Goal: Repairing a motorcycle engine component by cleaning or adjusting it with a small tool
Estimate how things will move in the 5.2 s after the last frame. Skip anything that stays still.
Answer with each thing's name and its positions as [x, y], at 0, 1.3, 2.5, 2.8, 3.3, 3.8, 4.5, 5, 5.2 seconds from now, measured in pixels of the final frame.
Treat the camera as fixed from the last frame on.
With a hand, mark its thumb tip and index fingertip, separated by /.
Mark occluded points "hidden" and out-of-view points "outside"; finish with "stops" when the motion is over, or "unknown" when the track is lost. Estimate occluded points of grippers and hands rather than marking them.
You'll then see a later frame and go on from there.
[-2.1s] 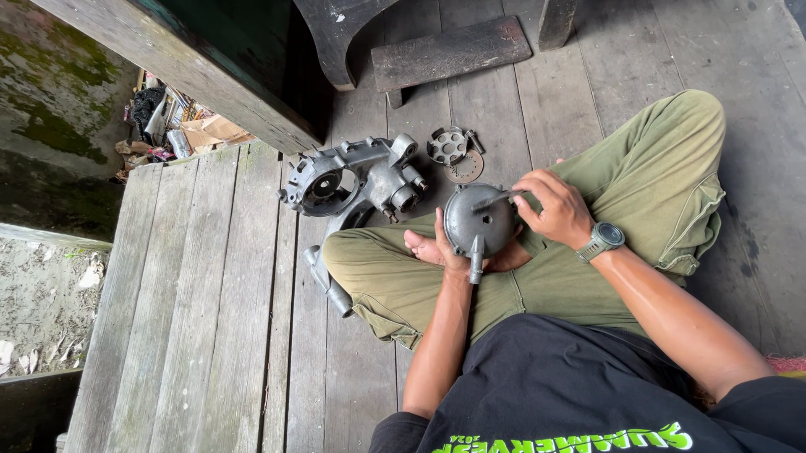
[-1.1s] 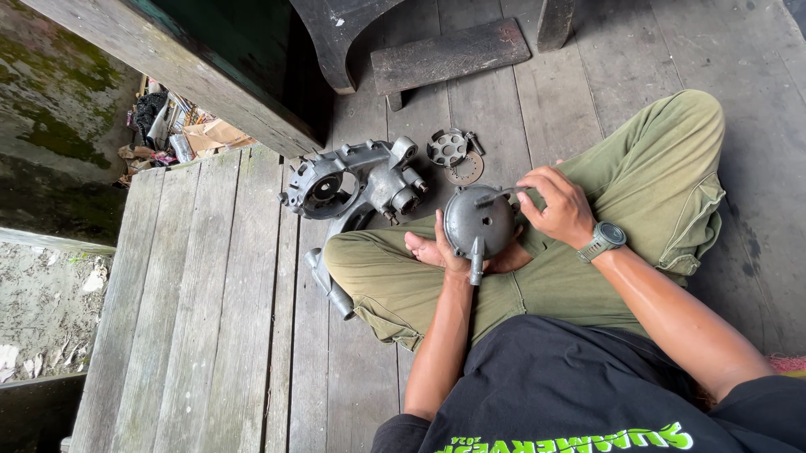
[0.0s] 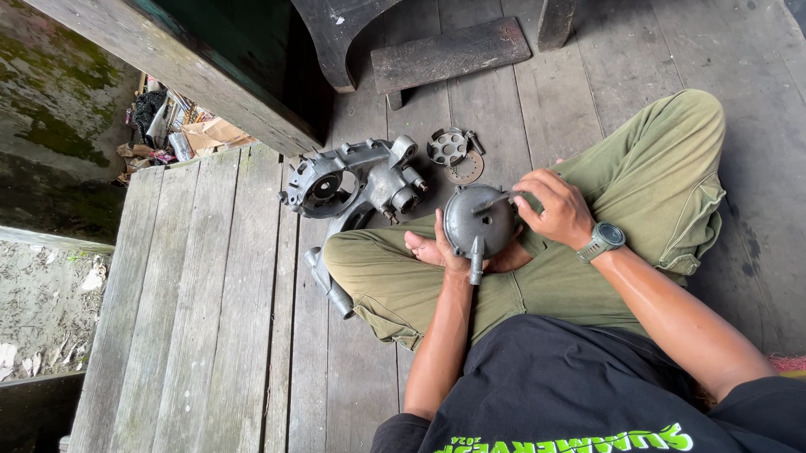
small thin cleaning brush: [510, 194] [516, 187] [503, 198] [498, 204] [503, 199] stops
left hand: [436, 206]/[476, 193] [438, 206]/[480, 193] [431, 209]/[459, 194] [426, 212]/[456, 199] [428, 208]/[456, 197] [430, 207]/[466, 190] [434, 208]/[480, 192] [420, 223]/[418, 223] [437, 211]/[435, 215]

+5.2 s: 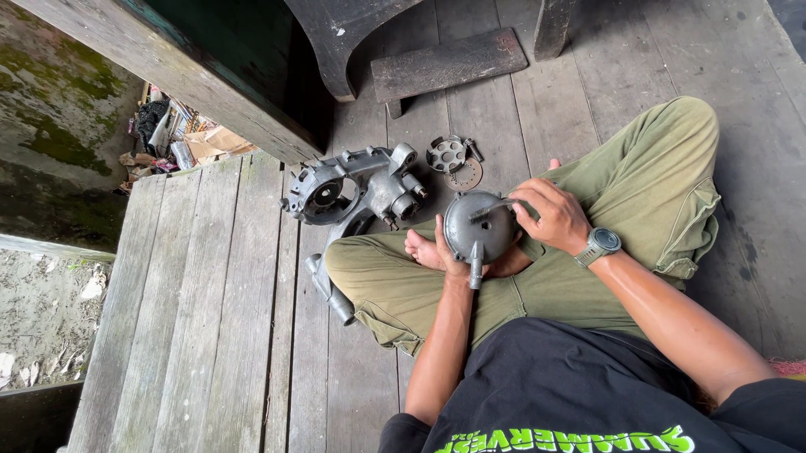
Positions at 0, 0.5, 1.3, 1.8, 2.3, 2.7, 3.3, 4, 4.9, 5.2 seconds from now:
left hand: [437, 217]/[435, 221] [444, 209]/[451, 211] [450, 210]/[430, 224] [450, 211]/[419, 226] [430, 218]/[403, 233] [436, 219]/[412, 235] [437, 219]/[410, 227] [451, 210]/[423, 227] [422, 222]/[400, 234] [437, 217]/[461, 207]

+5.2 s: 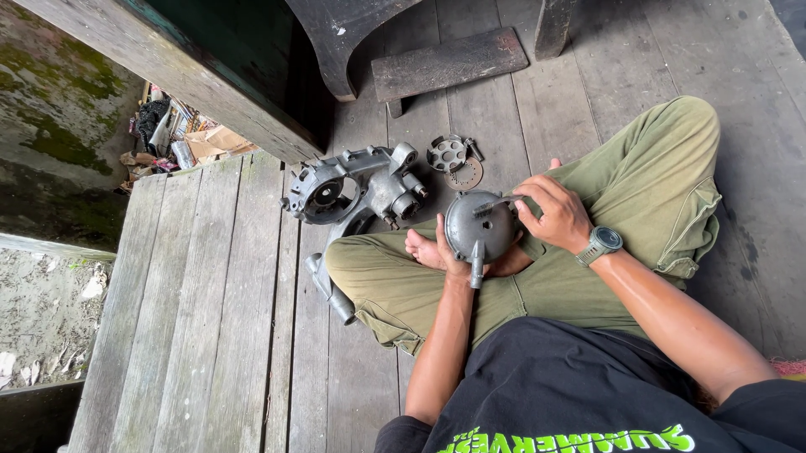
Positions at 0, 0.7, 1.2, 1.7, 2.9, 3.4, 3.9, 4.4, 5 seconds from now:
left hand: [438, 217]/[462, 207] [438, 215]/[467, 205] [422, 226]/[437, 218] [437, 212]/[479, 198] [436, 217]/[464, 207] [425, 225]/[415, 228] [431, 224]/[438, 219] [423, 224]/[445, 216] [440, 212]/[479, 199]

